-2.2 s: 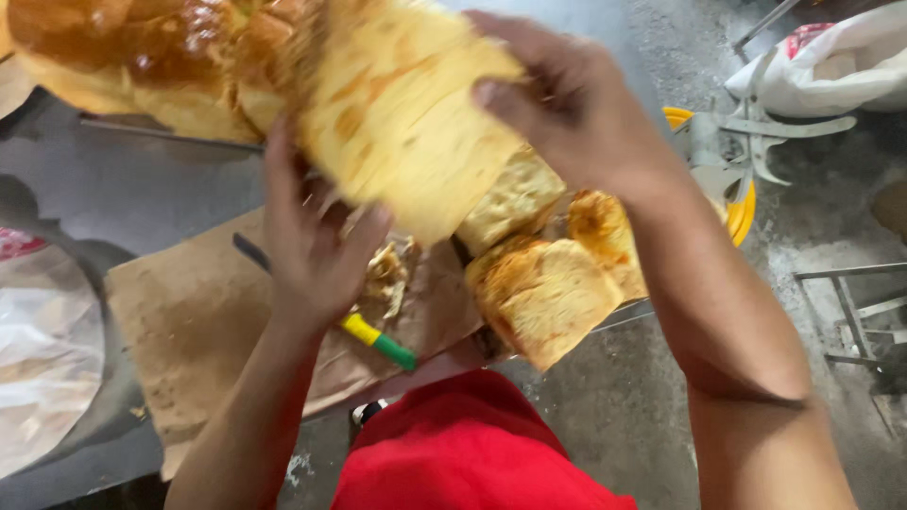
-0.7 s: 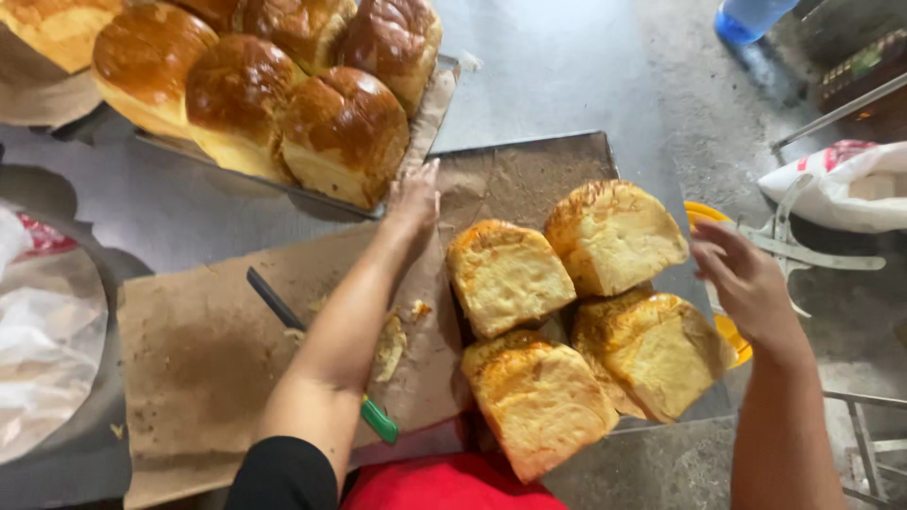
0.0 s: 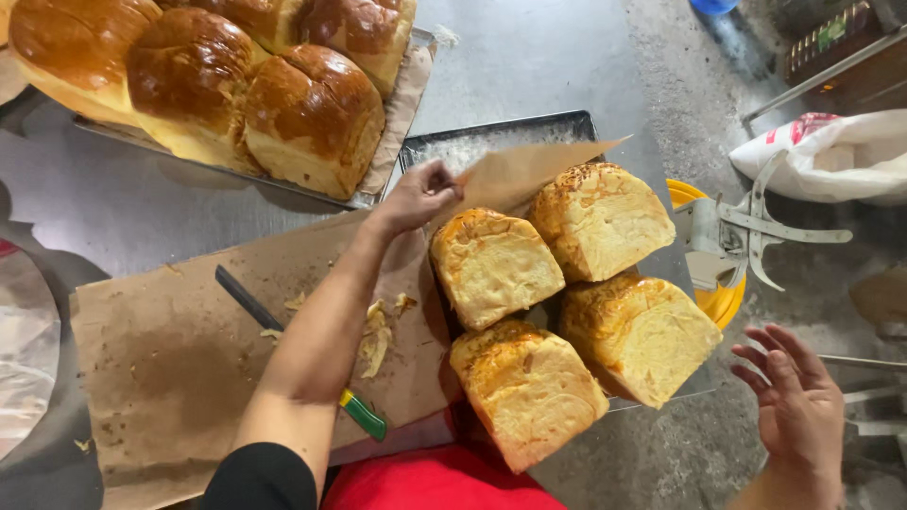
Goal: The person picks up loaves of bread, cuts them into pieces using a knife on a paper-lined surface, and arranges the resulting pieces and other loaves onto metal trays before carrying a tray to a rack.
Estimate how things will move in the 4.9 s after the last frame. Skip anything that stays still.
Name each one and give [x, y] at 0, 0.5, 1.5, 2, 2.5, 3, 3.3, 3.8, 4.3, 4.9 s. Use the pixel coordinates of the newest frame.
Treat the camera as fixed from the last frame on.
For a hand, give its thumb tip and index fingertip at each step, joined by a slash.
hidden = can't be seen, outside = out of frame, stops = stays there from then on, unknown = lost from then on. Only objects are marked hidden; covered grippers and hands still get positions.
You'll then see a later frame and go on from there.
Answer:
glazed bread loaf: hidden hidden [50, 35] [50, 35] [50, 35] [50, 35] [50, 35] [50, 35] [193, 137] [328, 138]
metal tray of six glazed loaves: [227, 85] [227, 85] [227, 85] [246, 68] outside [312, 77] stops
paper-lined metal tray: hidden hidden outside outside outside outside outside outside [57, 237] [57, 237]
brown paper liner sheet: [524, 170] [474, 172] stops
left hand: [462, 200]/[460, 197] [395, 196]/[385, 182] outside [2, 487]/outside outside [25, 482]/outside [36, 478]/outside [16, 476]/outside outside outside
right hand: [777, 358]/[772, 333] [698, 267]/[692, 241] [259, 234]/[254, 221] [269, 173]/[278, 159] [309, 107]/[309, 95] [64, 130]/[51, 107] [55, 162]/[54, 145] [81, 263]/[63, 252] [51, 177]/[54, 109] [213, 261]/[230, 204]

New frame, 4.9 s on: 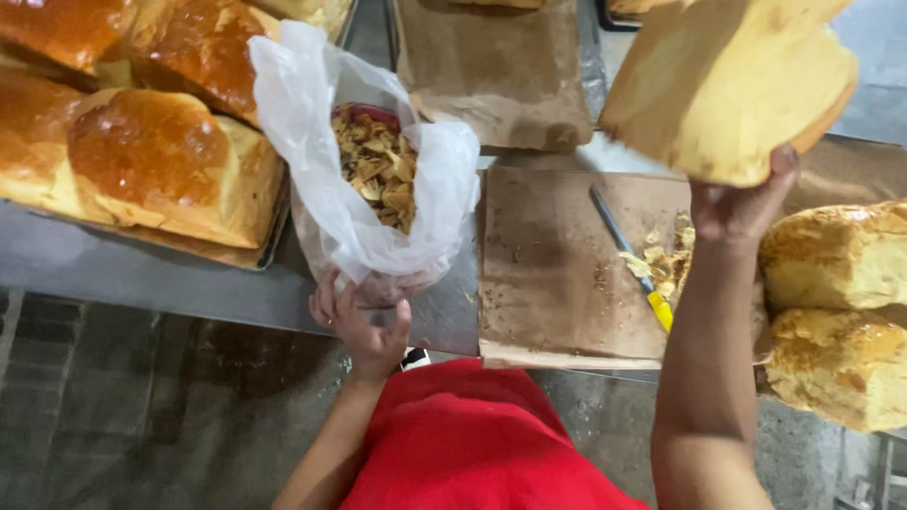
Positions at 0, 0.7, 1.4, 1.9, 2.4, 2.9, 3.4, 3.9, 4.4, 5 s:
glazed bread loaf: [730, 85] [506, 229] [483, 237] [539, 268] [530, 269] [536, 268] [535, 270] [532, 262] [527, 232] [521, 233]
long knife with yellow-green handle: [636, 266] [629, 276] [621, 225] [662, 257] [620, 277] [631, 280] [608, 245] [654, 262] [612, 275] [663, 300]
left hand: [407, 304]/[359, 282] [563, 330]/[521, 278] [520, 227]/[503, 190] [573, 347]/[537, 277] [575, 359]/[569, 260] [590, 357]/[587, 271] [585, 356]/[594, 275] [600, 348]/[600, 269] [606, 313]/[577, 242] [601, 317]/[572, 249]
right hand: [775, 161]/[755, 114] [649, 327]/[665, 303] [618, 299]/[604, 277] [669, 279]/[670, 253] [678, 327]/[681, 300] [678, 324]/[685, 297] [668, 305]/[673, 282] [680, 324]/[677, 307] [680, 332]/[684, 311] [713, 351]/[719, 330]

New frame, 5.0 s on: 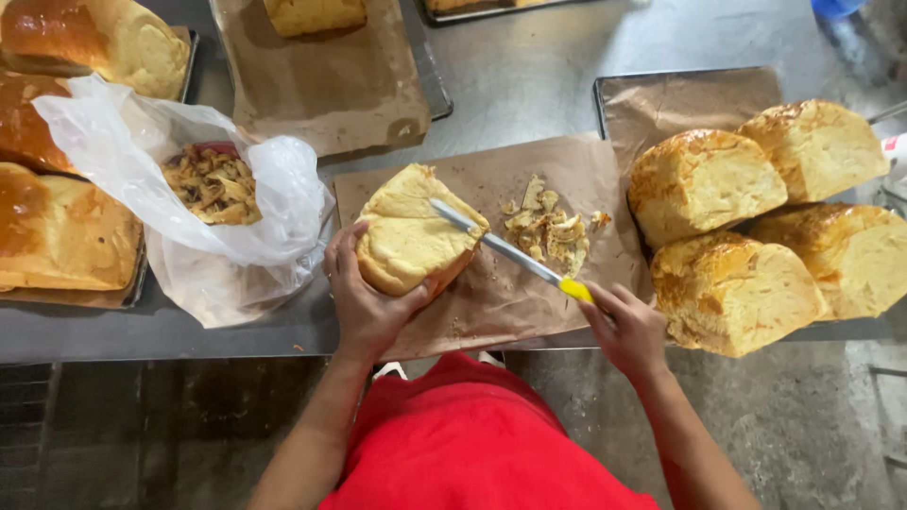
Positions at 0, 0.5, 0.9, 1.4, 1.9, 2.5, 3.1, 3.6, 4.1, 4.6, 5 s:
glazed bread loaf: [417, 231] [416, 240] [406, 251] [413, 279] [418, 248] [423, 259] [424, 259] [422, 239] [424, 239] [426, 237] [416, 240]
long knife with yellow-green handle: [527, 262] [551, 261] [489, 148] [475, 122] [494, 126] [477, 228] [574, 246] [447, 275] [471, 256] [516, 271] [535, 162]
left hand: [428, 284]/[366, 223] [424, 294]/[364, 239] [420, 312]/[331, 252] [349, 281]/[341, 248] [339, 275]/[350, 267] [385, 246]/[380, 218] [383, 250]/[380, 222] [419, 294]/[363, 222] [415, 284]/[368, 219] [424, 292]/[370, 215] [410, 302]/[365, 192]
right hand: [579, 301]/[583, 279] [578, 301]/[583, 284] [471, 232]/[467, 232] [449, 202]/[437, 189] [487, 212]/[486, 209] [533, 262]/[541, 242] [608, 284]/[618, 270] [512, 311]/[520, 288] [540, 304]/[550, 284] [525, 297]/[527, 280] [488, 242]/[485, 257]

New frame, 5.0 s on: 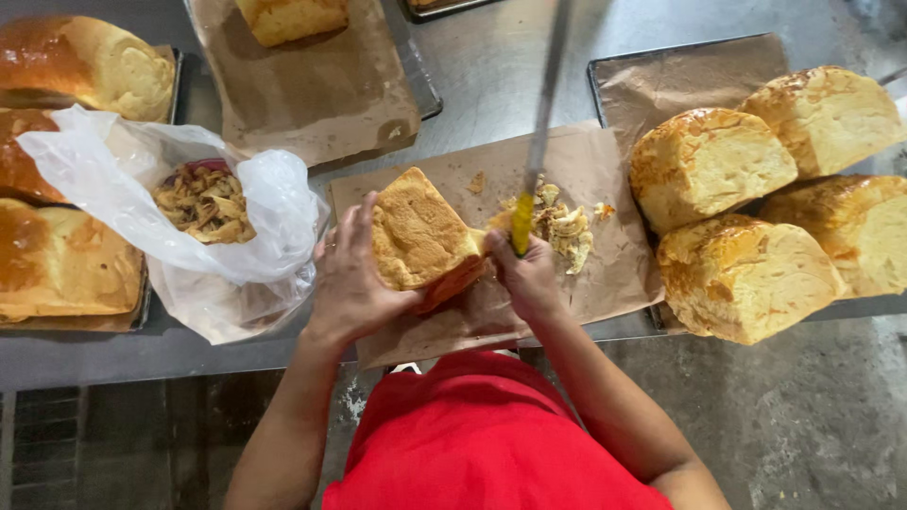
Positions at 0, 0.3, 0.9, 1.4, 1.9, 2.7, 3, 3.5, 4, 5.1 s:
glazed bread loaf: [421, 238] [389, 268] [374, 285] [399, 292] [523, 119] [682, 53] [692, 57] [662, 69] stops
glazed bread loaf: [292, 20] [292, 20] [292, 20] [292, 20] [292, 20] [292, 20] [292, 20] [292, 20] outside outside
long knife with yellow-green handle: [539, 149] [551, 205] [495, 229] stops
left hand: [419, 301]/[365, 193] [373, 336]/[309, 244] [357, 350]/[294, 309] [384, 347]/[396, 335] [494, 174]/[466, 150] [685, 83]/[648, 57] [681, 106]/[649, 70] [555, 193]/[549, 159] [290, 292]/[291, 248] [303, 149]/[281, 131]
right hand: [495, 235]/[492, 251] [538, 237]/[542, 242] [435, 216]/[429, 192] [395, 242]/[399, 223] [646, 85]/[635, 32] [751, 37]/[735, 22] [763, 48]/[748, 30] [729, 24]/outside [321, 2]/outside outside

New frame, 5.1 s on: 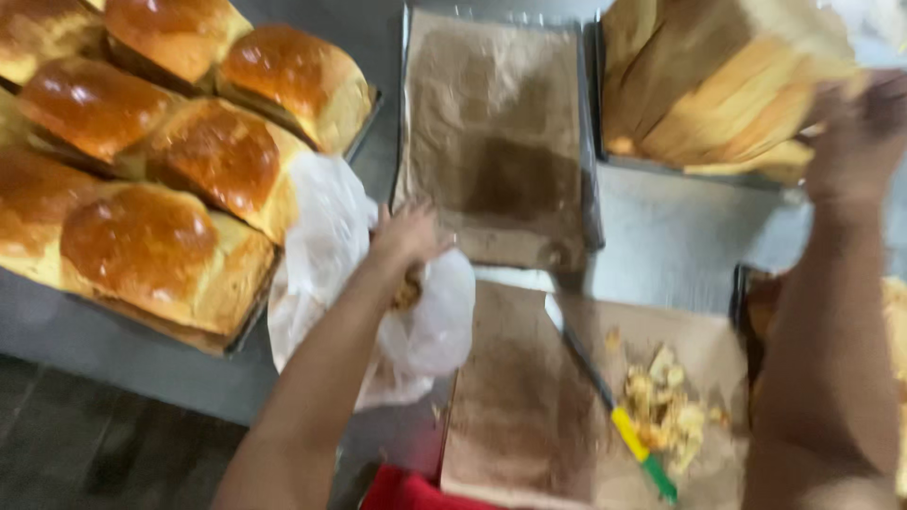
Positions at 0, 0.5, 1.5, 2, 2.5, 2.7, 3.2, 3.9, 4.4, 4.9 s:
glazed bread loaf: [730, 88] [580, 375] [538, 430] [540, 431] [535, 432] [541, 454] [538, 411] [535, 414] [534, 416] [565, 447]
long knife with yellow-green handle: [609, 401] [609, 401] [547, 437] [557, 429] [605, 426] [664, 471] [588, 463] [659, 499] [667, 470] [564, 318]
left hand: [459, 238]/[439, 205] [562, 478]/[511, 391] [517, 466]/[489, 407] [519, 469]/[493, 408] [516, 475]/[492, 415] [525, 500]/[493, 438] [559, 497]/[527, 437] [551, 504]/[525, 446] [544, 509]/[525, 453] outside/[590, 507]
right hand: [767, 111]/[793, 100] [620, 465]/[659, 456] [623, 504]/[610, 477] [630, 497]/[619, 474] [668, 505]/[661, 483] outside outside outside outside [600, 412]/[617, 380]

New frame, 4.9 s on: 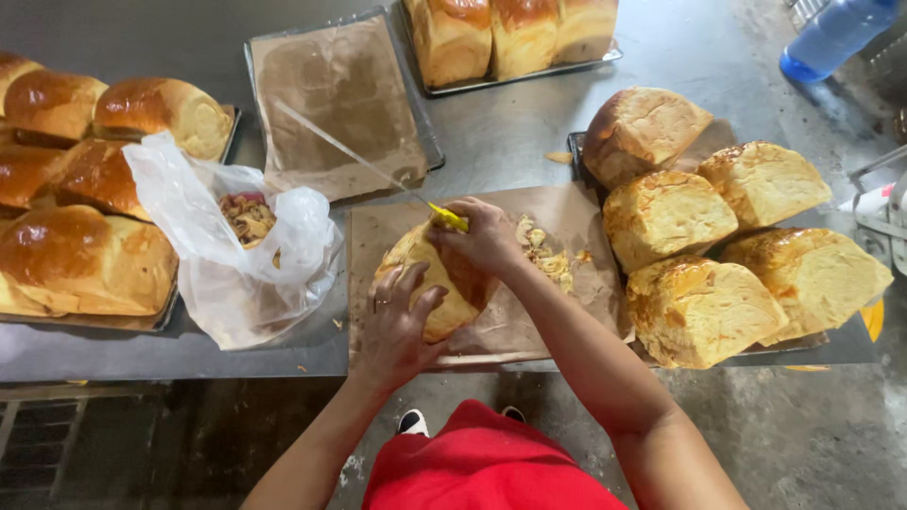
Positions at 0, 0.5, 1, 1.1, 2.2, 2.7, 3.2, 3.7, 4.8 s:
glazed bread loaf: [437, 279] [421, 286] [406, 285] [416, 281] [432, 276] [433, 275] [438, 277] [441, 275] [442, 288]
long knife with yellow-green handle: [390, 180] [551, 185] [536, 210] [520, 186] [452, 252] [485, 251] [507, 256] [519, 264] [506, 206]
left hand: [454, 336]/[437, 289] [439, 341]/[356, 289] [365, 306]/[336, 281] [350, 295]/[381, 283] [396, 263]/[389, 243] [398, 265]/[394, 244] [402, 269]/[398, 247] [405, 270]/[401, 248] [408, 284]/[405, 258]
right hand: [438, 234]/[447, 210] [556, 194]/[572, 179] [557, 216]/[563, 203] [521, 249]/[515, 232] [506, 275]/[505, 256] [533, 271]/[534, 251] [544, 276]/[546, 255] [560, 298]/[565, 278] [500, 287]/[510, 257]

